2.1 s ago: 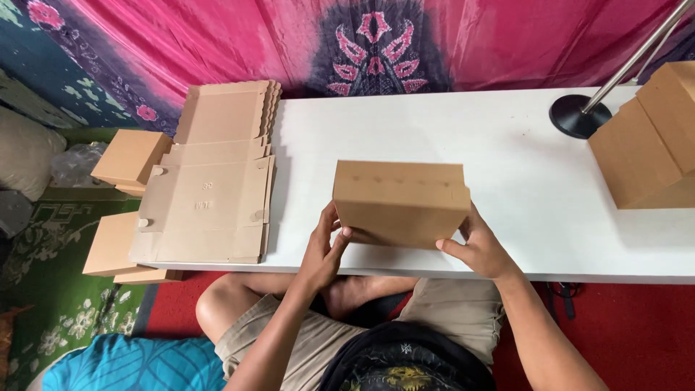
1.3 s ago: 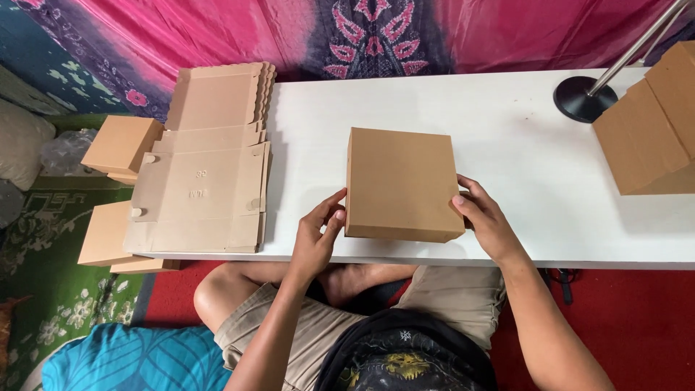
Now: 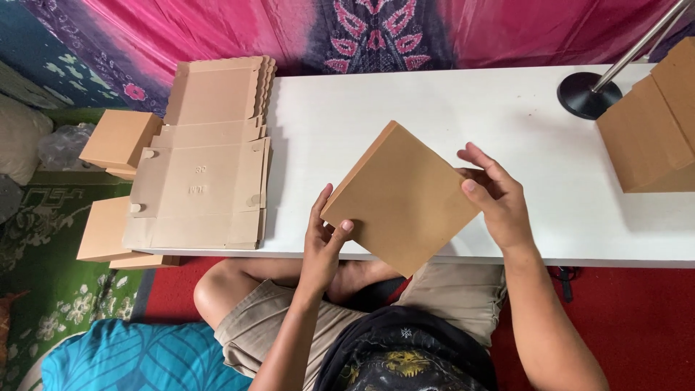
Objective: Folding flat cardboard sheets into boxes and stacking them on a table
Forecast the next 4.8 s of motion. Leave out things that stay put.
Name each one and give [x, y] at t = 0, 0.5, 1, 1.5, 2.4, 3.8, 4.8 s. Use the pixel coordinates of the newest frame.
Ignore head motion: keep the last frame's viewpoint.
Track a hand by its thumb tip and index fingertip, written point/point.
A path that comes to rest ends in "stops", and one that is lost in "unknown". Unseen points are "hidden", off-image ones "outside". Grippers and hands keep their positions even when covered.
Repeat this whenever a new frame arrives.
brown cardboard box with lid: [400, 199] [400, 193] [405, 201] [402, 192] [393, 183] [410, 157] [397, 183]
left hand: [348, 222]/[327, 188] [351, 234]/[335, 209] [347, 229]/[354, 224] [342, 218]/[356, 214] [318, 205]/[333, 180] [428, 232]/[437, 216] [334, 207]/[333, 188]
right hand: [462, 183]/[468, 148] [440, 210]/[448, 187] [455, 214]/[448, 184] [459, 219]/[454, 204] [446, 225]/[447, 177] [445, 180]/[438, 159] [462, 198]/[468, 169]

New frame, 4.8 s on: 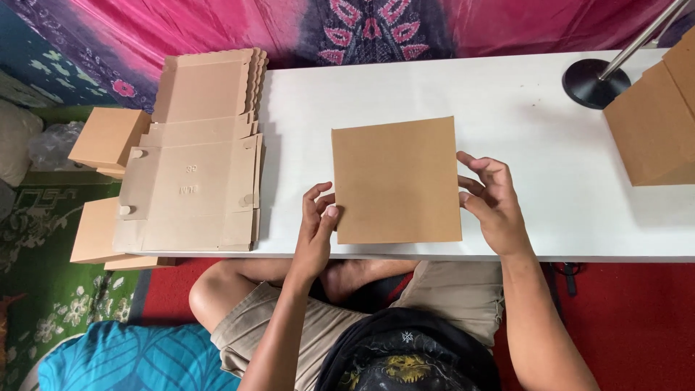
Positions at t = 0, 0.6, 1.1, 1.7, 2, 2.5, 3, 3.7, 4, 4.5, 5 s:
brown cardboard box with lid: [395, 181] [400, 188] [393, 186] [395, 147] [392, 166] [391, 166] [394, 156] [391, 150] [396, 160] [396, 183] [393, 184]
left hand: [329, 208]/[328, 187] [318, 193]/[336, 185] [329, 202]/[331, 179] [325, 200]/[337, 186] [321, 203]/[326, 183] [328, 174]/[348, 177] [339, 106]/[346, 116] [338, 138]/[339, 119] [336, 155]/[344, 137] [323, 217]/[322, 187] [348, 243]/[347, 202]
right hand: [463, 196]/[470, 165] [468, 193]/[456, 176] [471, 182]/[447, 184] [446, 196]/[447, 176] [459, 196]/[453, 170] [451, 173]/[438, 166] [444, 95]/[432, 111] [448, 116]/[442, 96] [450, 137]/[444, 118] [472, 196]/[466, 166] [436, 234]/[441, 194]

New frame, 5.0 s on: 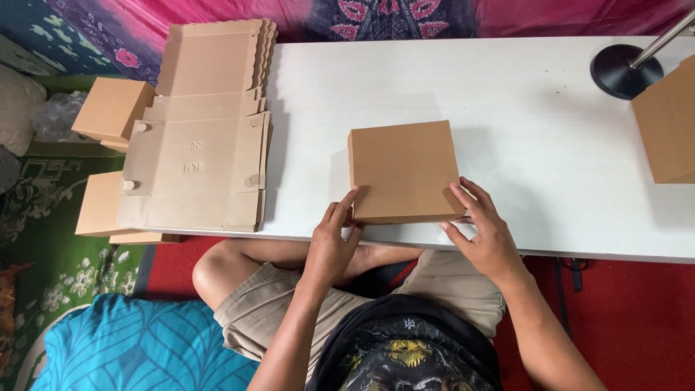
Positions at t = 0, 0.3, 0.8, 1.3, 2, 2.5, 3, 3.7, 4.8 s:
left hand: [355, 231]/[355, 189] [353, 232]/[344, 189] [355, 227]/[348, 203] [353, 218]/[358, 214] [363, 208]/[351, 200] [349, 221]/[340, 199] [358, 215]/[355, 211] [356, 220]/[328, 188] [357, 220]/[352, 192]
right hand: [446, 226]/[454, 185] [450, 221]/[454, 189] [449, 221]/[458, 191] [448, 220]/[459, 192] [442, 225]/[458, 193] [445, 221]/[467, 186] [442, 209]/[465, 175] [444, 213]/[458, 178] [463, 213]/[461, 186]

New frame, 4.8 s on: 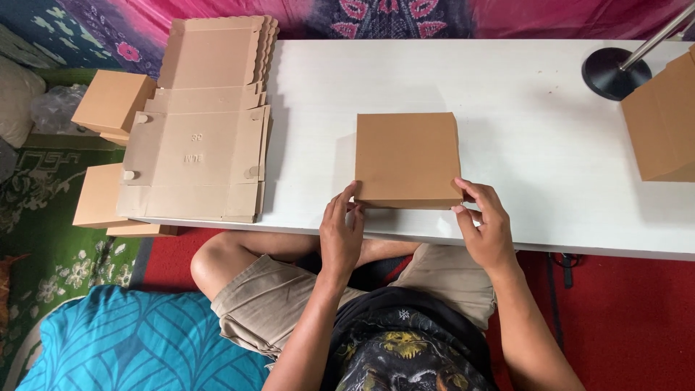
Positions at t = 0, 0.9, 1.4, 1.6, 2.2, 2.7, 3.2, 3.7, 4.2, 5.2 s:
brown cardboard box with lid: [407, 160] [408, 160] [405, 154] [406, 154] [408, 208] [405, 206] [398, 201] [399, 197] stops
left hand: [355, 211]/[351, 184] [355, 163]/[356, 149] [370, 130]/[356, 118] [362, 136]/[352, 112] [343, 236]/[329, 188] [345, 188]/[343, 164] [335, 194]/[336, 169] [341, 197]/[341, 174] [337, 196]/[336, 177] [340, 196]/[335, 178]
right hand: [459, 205]/[457, 178] [458, 170]/[459, 147] [446, 128]/[449, 112] [448, 134]/[455, 105] [473, 227]/[484, 182] [457, 184]/[454, 181] [447, 191]/[438, 172] [452, 191]/[444, 182] [449, 211]/[444, 183] [453, 206]/[444, 180]

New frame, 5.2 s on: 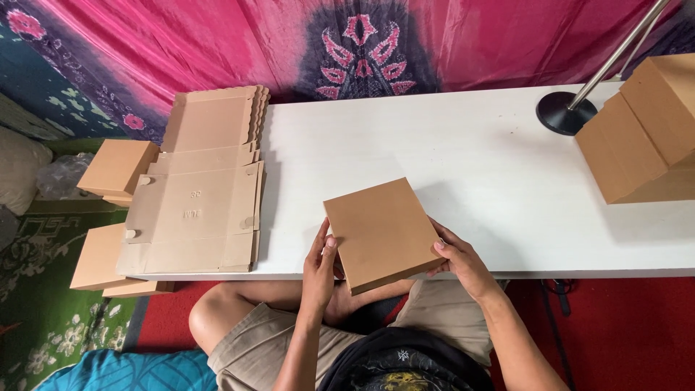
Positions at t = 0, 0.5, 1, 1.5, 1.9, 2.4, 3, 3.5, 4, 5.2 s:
brown cardboard box with lid: [383, 235] [382, 234] [389, 238] [390, 229] [383, 230] [419, 220] outside outside outside outside
left hand: [330, 240]/[325, 224] [329, 240]/[324, 223] [341, 241]/[333, 209] [342, 214]/[340, 195] [334, 215]/[333, 196] [378, 195]/[377, 175] [619, 87]/[611, 44] outside/[669, 36] outside/[670, 53] [386, 222]/[382, 197]
right hand: [434, 242]/[425, 218] [435, 241]/[425, 219] [444, 229]/[436, 214] [425, 213]/[427, 184] [430, 221]/[425, 195] [473, 216]/[466, 195] outside outside outside [580, 222]/[587, 210]

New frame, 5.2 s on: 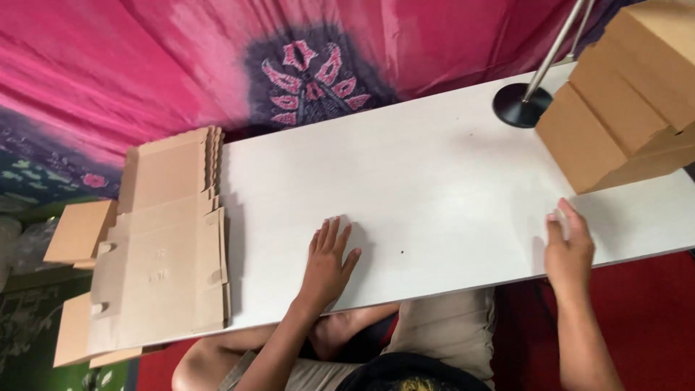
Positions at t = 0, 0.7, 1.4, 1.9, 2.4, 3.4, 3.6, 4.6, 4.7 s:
left hand: [358, 251]/[350, 224] [312, 298]/[298, 273] [320, 228]/[309, 212] [335, 207]/[338, 189] [283, 223]/[297, 206] [110, 287]/[82, 286] [116, 286]/[97, 284] [90, 281]/[92, 279] [82, 280]/[86, 279]
right hand: [554, 218]/[559, 203] [410, 246]/[422, 226] [392, 199]/[401, 188] [333, 204]/[334, 196] [341, 245]/[331, 228] [207, 236]/[227, 219] [211, 240]/[228, 216] [215, 237]/[226, 218] [214, 241]/[226, 226]

